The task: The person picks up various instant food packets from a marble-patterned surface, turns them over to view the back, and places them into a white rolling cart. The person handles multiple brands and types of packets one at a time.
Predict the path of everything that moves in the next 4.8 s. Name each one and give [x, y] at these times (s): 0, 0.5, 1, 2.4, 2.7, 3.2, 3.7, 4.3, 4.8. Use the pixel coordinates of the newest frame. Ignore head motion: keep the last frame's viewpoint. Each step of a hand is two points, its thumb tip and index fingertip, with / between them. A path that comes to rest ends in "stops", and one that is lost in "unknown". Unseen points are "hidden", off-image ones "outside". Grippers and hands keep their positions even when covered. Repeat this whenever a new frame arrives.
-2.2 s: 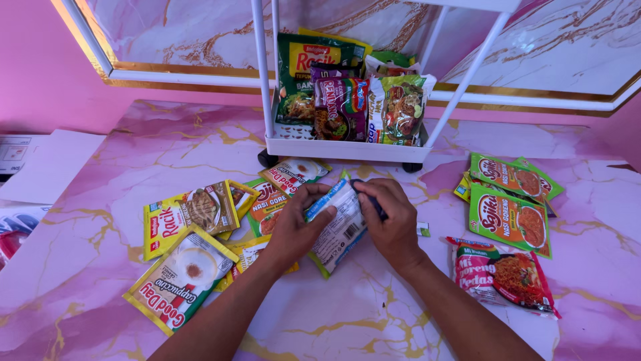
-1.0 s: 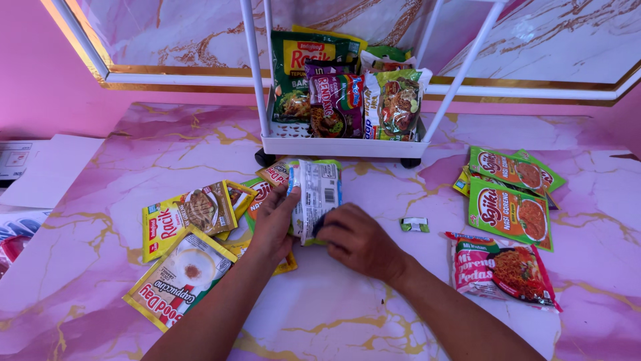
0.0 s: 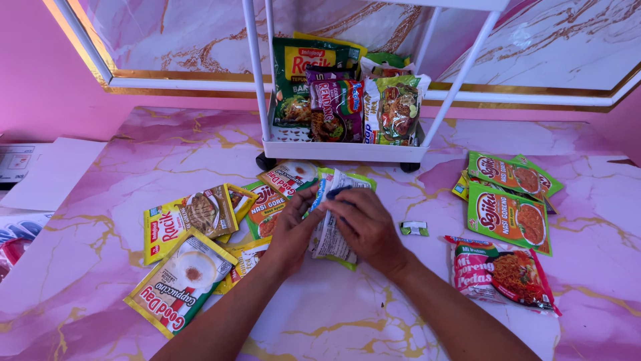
blue and green Indomie noodle packet: [340, 218] [340, 217] [326, 200] [318, 195] [325, 193] [335, 208] [352, 107] [344, 113] [342, 114]
dark blue cloth: [339, 194] [371, 194] [332, 191] [382, 199] [350, 210] [366, 205] [379, 139] [363, 133] [371, 151]
left hand: [324, 206]/[322, 186] [332, 213]/[330, 193] [310, 196]/[303, 180] [315, 198]/[307, 183] [323, 201]/[319, 185] [335, 212]/[330, 193] [342, 119]/[337, 88] [333, 123]/[313, 91] [331, 139]/[313, 101]
right hand: [339, 213]/[333, 198] [355, 190]/[350, 177] [333, 217]/[325, 201] [364, 196]/[361, 187] [344, 208]/[338, 191] [353, 197]/[352, 186] [365, 124]/[374, 110] [355, 129]/[363, 127] [357, 145]/[368, 132]

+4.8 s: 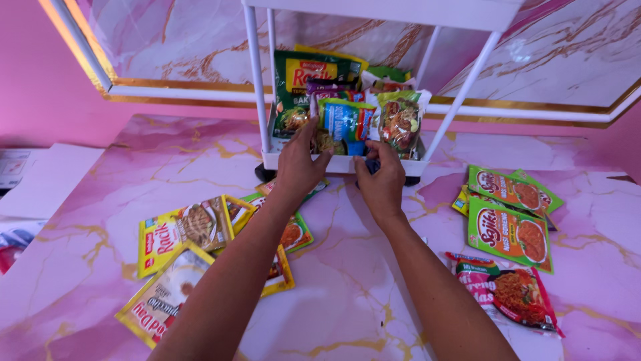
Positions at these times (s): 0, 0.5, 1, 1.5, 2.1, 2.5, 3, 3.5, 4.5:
dark blue cloth: [371, 165] [292, 227] [322, 237] [351, 247] [462, 229] [473, 222] [367, 225] [362, 199] [342, 206]
pink Mi Goreng Pedas noodle packet: [506, 293] [506, 293] [506, 293] [506, 293] [506, 293] [487, 283] [351, 215] [327, 212] [322, 215]
Good Day cappuccino sachet: [168, 296] [168, 296] [200, 326] [281, 292] [298, 271] stops
yellow Racik seasoning sachet: [185, 233] [185, 233] [222, 235] [305, 222] [298, 200] stops
yellow tea sachet: [272, 272] [272, 272] [272, 281] [341, 269] [356, 262] stops
green Sajiku nasi goreng sachet: [287, 230] [287, 230] [286, 224] [362, 224] [390, 226] stops
left hand: [331, 152]/[314, 115] [271, 210]/[263, 183] [250, 262]/[231, 225] [325, 247]/[316, 215] [437, 279]/[436, 246] [473, 308]/[473, 246] [359, 240]/[335, 194] [332, 238]/[314, 200] [327, 229]/[321, 204]
right hand: [357, 159]/[368, 147] [274, 230]/[277, 219] [263, 271]/[268, 248] [341, 248]/[347, 243] [447, 210]/[447, 206] [473, 200]/[467, 198] [365, 223]/[364, 214] [352, 199]/[345, 184] [338, 212]/[331, 197]

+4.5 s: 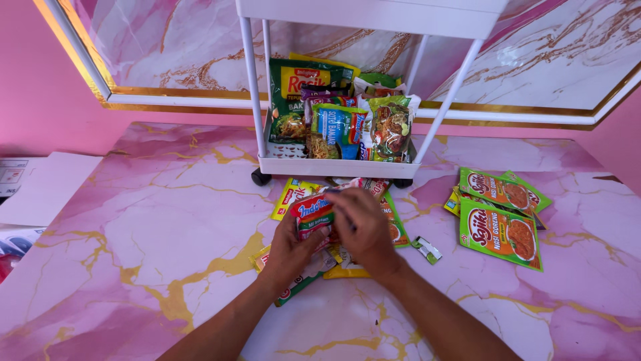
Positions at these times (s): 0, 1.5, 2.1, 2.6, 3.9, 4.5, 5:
dark blue cloth: [343, 206] [385, 201] [332, 231] [346, 218] hidden [370, 221] [382, 242]
pink Mi Goreng Pedas noodle packet: [322, 215] [328, 199] [313, 214] [331, 232] [320, 216] [331, 230] [328, 234]
left hand: [328, 229]/[321, 204] [307, 208]/[299, 196] [295, 201]/[320, 208] [325, 235]/[330, 205] [299, 211]/[292, 198] [299, 223]/[299, 218] [289, 216]/[290, 212]
right hand: [339, 212]/[331, 197] [367, 183]/[364, 181] [325, 235]/[330, 216] [334, 209]/[335, 201] [345, 222]/[343, 212] [366, 224]/[363, 216] [356, 232]/[355, 228]

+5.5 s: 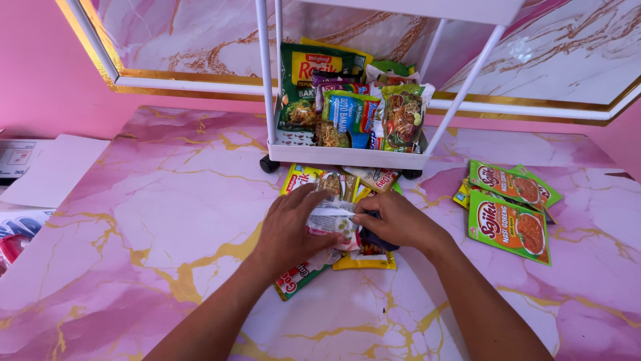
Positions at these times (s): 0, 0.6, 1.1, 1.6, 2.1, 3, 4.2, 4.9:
dark blue cloth: [378, 235] [384, 222] [387, 222] [389, 226] [384, 215] [381, 192] [376, 187] [318, 200]
pink Mi Goreng Pedas noodle packet: [333, 224] [333, 216] [337, 219] [338, 213] [334, 205] [332, 203] [333, 204] [336, 200]
left hand: [337, 238]/[325, 197] [318, 219]/[313, 206] [297, 207]/[305, 200] [300, 199]/[306, 181] [300, 191]/[298, 186] [303, 189]/[305, 188] [309, 194]/[309, 184] [306, 194]/[317, 193]
right hand: [356, 220]/[361, 220] [367, 216]/[364, 212] [371, 205]/[365, 202] [373, 203]/[369, 204] [372, 192]/[367, 191] [379, 173]/[385, 166] [365, 187]/[364, 170] [328, 223]/[321, 201]

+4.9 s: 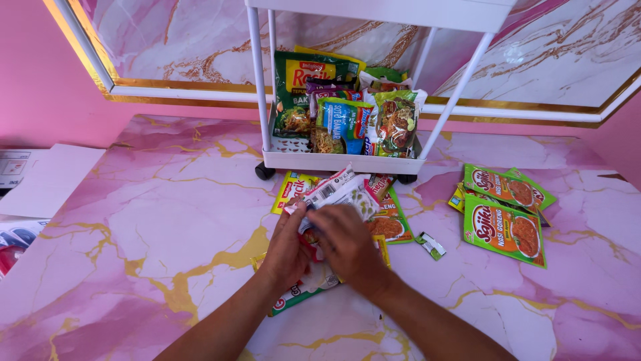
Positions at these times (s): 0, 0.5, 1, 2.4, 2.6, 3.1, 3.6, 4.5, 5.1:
dark blue cloth: [311, 211] [298, 241] [306, 218] hidden hidden [362, 216] [361, 217] [373, 217] [373, 194]
pink Mi Goreng Pedas noodle packet: [330, 209] [331, 208] [333, 206] [334, 212] [334, 212] [323, 225] [322, 235] [329, 214] [335, 209]
left hand: [299, 204]/[311, 202] [291, 201]/[310, 191] [294, 203]/[314, 192] [301, 206]/[320, 192] [295, 205]/[315, 197] [309, 211]/[295, 182] [310, 230]/[301, 223] [302, 222]/[303, 215] [323, 243]/[325, 227]
right hand: [321, 234]/[314, 211] [311, 252]/[299, 235] [323, 234]/[313, 219] [331, 228]/[320, 208] [331, 227]/[320, 213] [353, 216]/[348, 196] [351, 216]/[351, 209] [364, 216]/[359, 209] [358, 191]/[360, 183]

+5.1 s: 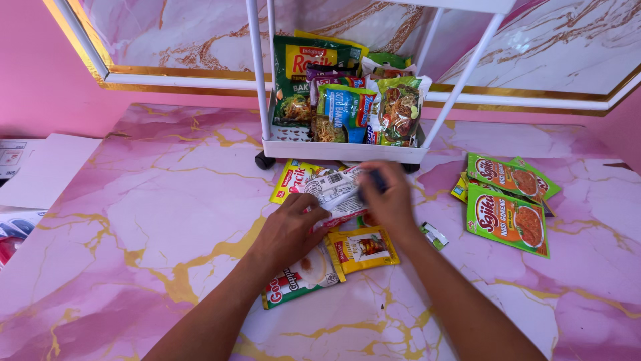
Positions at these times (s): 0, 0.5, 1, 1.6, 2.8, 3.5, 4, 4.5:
dark blue cloth: [376, 183] hidden hidden [420, 163] [408, 124] [406, 127] [399, 132] [391, 138]
pink Mi Goreng Pedas noodle packet: [337, 198] [346, 190] [335, 201] [383, 142] [386, 110] stops
yellow Racik seasoning sachet: [299, 182] [299, 182] [299, 182] [317, 187] [320, 177] stops
left hand: [324, 231]/[327, 215] [322, 226]/[321, 217] [320, 197]/[316, 179] [339, 176]/[335, 155] [381, 133]/[363, 104] [374, 131]/[356, 94] [372, 133]/[358, 95] [366, 136]/[325, 76]
right hand: [360, 179]/[362, 171] [340, 210]/[331, 196] [331, 225]/[336, 189] [392, 158]/[393, 152] [415, 111]/[419, 69] [419, 100]/[419, 83] [418, 108]/[423, 74] [384, 118]/[404, 89]

